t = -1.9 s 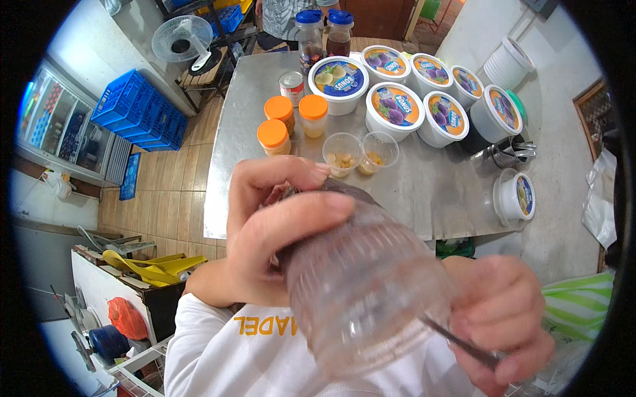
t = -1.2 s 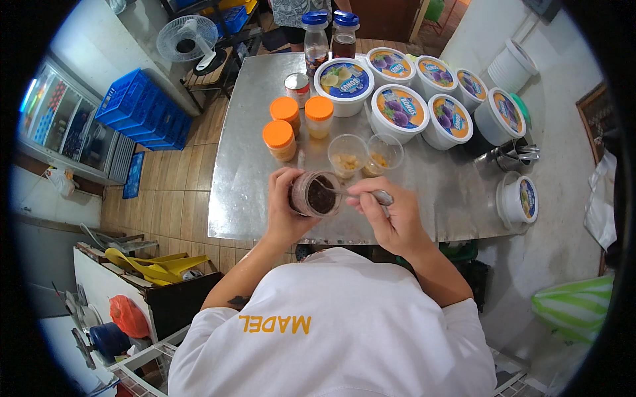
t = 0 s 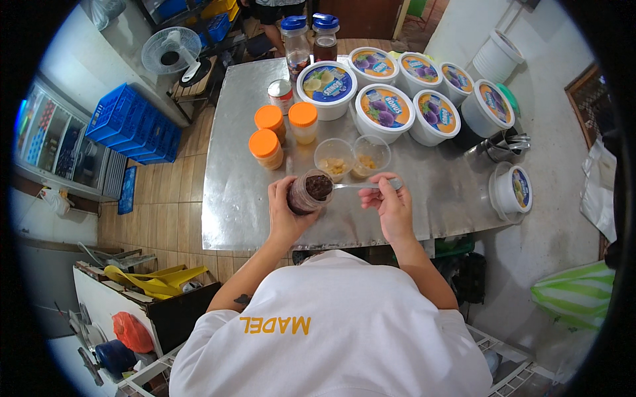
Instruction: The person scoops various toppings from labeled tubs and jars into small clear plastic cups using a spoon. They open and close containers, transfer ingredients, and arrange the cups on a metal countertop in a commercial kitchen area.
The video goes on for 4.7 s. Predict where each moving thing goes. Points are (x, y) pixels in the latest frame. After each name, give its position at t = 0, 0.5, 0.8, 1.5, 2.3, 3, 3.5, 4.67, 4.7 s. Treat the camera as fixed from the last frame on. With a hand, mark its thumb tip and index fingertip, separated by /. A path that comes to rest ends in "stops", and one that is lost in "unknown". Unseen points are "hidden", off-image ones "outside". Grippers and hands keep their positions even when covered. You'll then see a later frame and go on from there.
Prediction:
clear jar of dark beans: (308, 194) (312, 178) (302, 172) (296, 188) (328, 192) (335, 191) (339, 190) (336, 191) (332, 191)
metal spoon: (353, 186) (364, 163) (373, 146) (357, 164) (365, 189) (379, 187) (382, 186) (399, 160) (397, 162)
left hand: (318, 206)/(295, 178) (322, 194)/(299, 163) (314, 191)/(288, 163) (309, 205)/(283, 178) (331, 208)/(314, 178) (338, 207)/(322, 177) (341, 206)/(325, 174) (348, 208)/(319, 180) (345, 209)/(315, 181)
right hand: (384, 178)/(373, 178) (400, 157)/(389, 156) (404, 145)/(394, 144) (373, 170)/(370, 165) (381, 185)/(371, 186) (402, 177)/(390, 180) (407, 178)/(395, 180) (408, 161)/(405, 158) (405, 164)/(403, 161)

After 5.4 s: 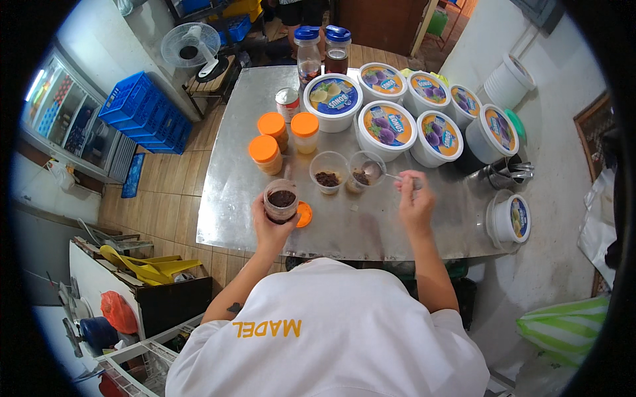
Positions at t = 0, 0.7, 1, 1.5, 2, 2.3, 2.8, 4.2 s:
clear jar of dark beans: (280, 201) (297, 166) (303, 158) (303, 160) (300, 164) (298, 156) stops
metal spoon: (390, 176) (298, 142) (309, 133) (310, 134) (306, 132) stops
orange jar lid: (301, 214) (301, 214) (301, 214) (291, 214) (291, 158) (298, 149) (296, 151) (292, 154)
left hand: (298, 214)/(272, 192) (315, 178)/(292, 156) (316, 172)/(290, 152) (279, 207)/(273, 191) (304, 170)/(289, 137) (310, 161)/(295, 134) (300, 159)/(297, 141) (300, 167)/(293, 142)
right hand: (404, 177)/(401, 175) (305, 144)/(315, 136) (313, 234)/(308, 217) (306, 227)/(288, 206) (321, 190)/(326, 154) (387, 224)/(401, 200) (376, 240)/(382, 227) (377, 224)/(381, 213)

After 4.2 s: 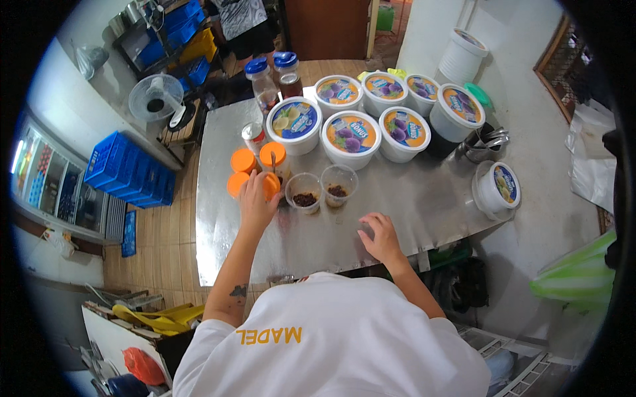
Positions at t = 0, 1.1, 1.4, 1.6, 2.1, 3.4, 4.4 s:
white tub lid with orange and purple label: (385, 86) (385, 86) (385, 86) (382, 87) (377, 59) (334, 94) hidden
white tub lid with faded orange label: (339, 90) (339, 90) (339, 90) (339, 90) (339, 90) (333, 97) (345, 165)
left hand: (278, 196)/(266, 174) (279, 189)/(262, 176) (273, 195)/(257, 178) (273, 198)/(252, 179) (259, 219)/(240, 204) (258, 233)/(240, 222) (315, 180)/(309, 174)
right hand: (363, 231)/(364, 220) (336, 141)/(335, 131) (369, 105)/(369, 98) (378, 102)/(376, 98) (378, 80)/(381, 74) (346, 114)/(340, 111) (381, 168)/(368, 156)

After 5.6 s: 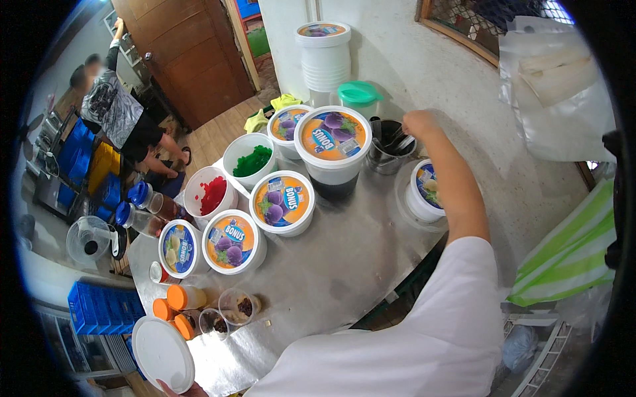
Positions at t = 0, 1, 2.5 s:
white tub lid with faded orange label: (163, 354) (176, 381) (192, 393)
metal serving spoon: (405, 140) (239, 177) (222, 193)
left hand: (157, 380)/(160, 371) outside/(180, 394) outside
right hand: (409, 131)/(411, 131) (257, 171)/(251, 169) (228, 188)/(226, 189)

